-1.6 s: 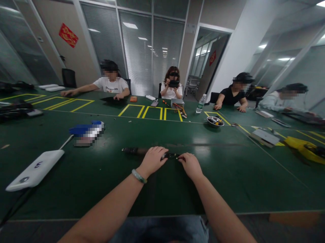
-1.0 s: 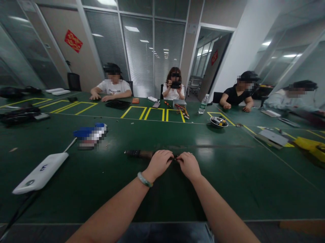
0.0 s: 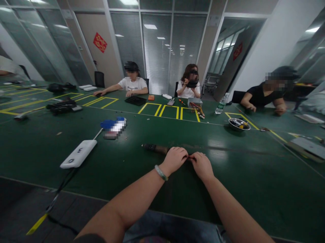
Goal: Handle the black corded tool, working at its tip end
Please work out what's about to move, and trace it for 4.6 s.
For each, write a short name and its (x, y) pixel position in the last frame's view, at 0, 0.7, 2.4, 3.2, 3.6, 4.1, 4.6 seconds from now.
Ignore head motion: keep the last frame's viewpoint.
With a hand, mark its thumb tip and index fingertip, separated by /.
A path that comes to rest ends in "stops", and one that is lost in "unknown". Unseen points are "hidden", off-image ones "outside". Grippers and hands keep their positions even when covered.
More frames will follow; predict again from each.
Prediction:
black corded electric screwdriver: (166, 151) (166, 151) hidden (290, 166) stops
left hand: (187, 158)/(188, 157) (187, 158)/(189, 156) (183, 157)/(182, 147) (181, 162)/(187, 153) (181, 161)/(187, 153) (185, 160)/(187, 152) (185, 160)/(187, 152)

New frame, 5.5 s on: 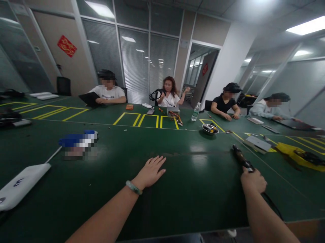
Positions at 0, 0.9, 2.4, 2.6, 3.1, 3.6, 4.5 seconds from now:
black corded electric screwdriver: (236, 161) (146, 163) (147, 166) (144, 162) (142, 161) (143, 162) (145, 161)
left hand: (165, 170)/(167, 159) (164, 172)/(164, 156) (163, 168)/(165, 161) (158, 165)/(161, 159) (157, 167)/(161, 156) (162, 169)/(163, 159) (163, 166)/(165, 164)

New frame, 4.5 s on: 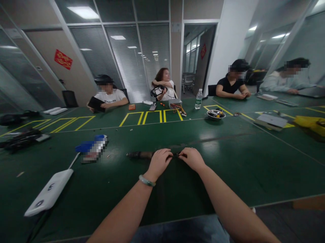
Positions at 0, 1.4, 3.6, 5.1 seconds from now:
black corded electric screwdriver: (151, 155) (149, 156) (246, 148) (233, 146)
right hand: (180, 157)/(179, 157) (174, 153)/(172, 153) (164, 155)/(161, 150) (243, 150)/(249, 148)

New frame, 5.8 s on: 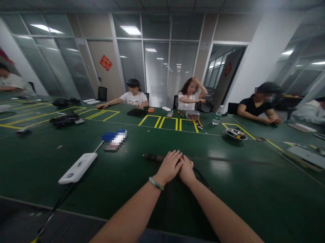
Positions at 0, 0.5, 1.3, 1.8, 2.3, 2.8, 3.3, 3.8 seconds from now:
left hand: (182, 163)/(183, 154) (185, 166)/(186, 160) (180, 166)/(182, 163) stops
right hand: (179, 164)/(176, 157) (207, 188)/(206, 178) (196, 167)/(195, 167) (195, 170)/(196, 171) (194, 176)/(197, 177) (192, 179)/(197, 185) (189, 168)/(190, 169) (186, 167)/(187, 168)

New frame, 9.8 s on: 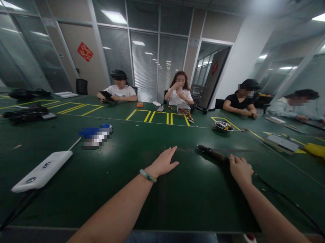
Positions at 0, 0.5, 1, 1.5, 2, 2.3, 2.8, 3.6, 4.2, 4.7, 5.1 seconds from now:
black corded electric screwdriver: (219, 156) (165, 151) (167, 152) (166, 153) (167, 153) (164, 153) (162, 155) stops
left hand: (179, 163)/(177, 147) (174, 162)/(173, 146) (175, 158)/(175, 149) (174, 160)/(174, 150) (175, 162)/(176, 150) (178, 161)/(181, 152) (178, 162)/(181, 154) (180, 162)/(184, 160) stops
right hand: (231, 156)/(231, 157) (174, 152)/(173, 146) (189, 162)/(190, 158) (189, 162)/(189, 160) (191, 162)/(191, 159) (192, 162)/(190, 160) (197, 169)/(193, 166) (195, 171)/(195, 172) (200, 179)/(200, 180) (200, 182)/(199, 180) (197, 167)/(196, 169)

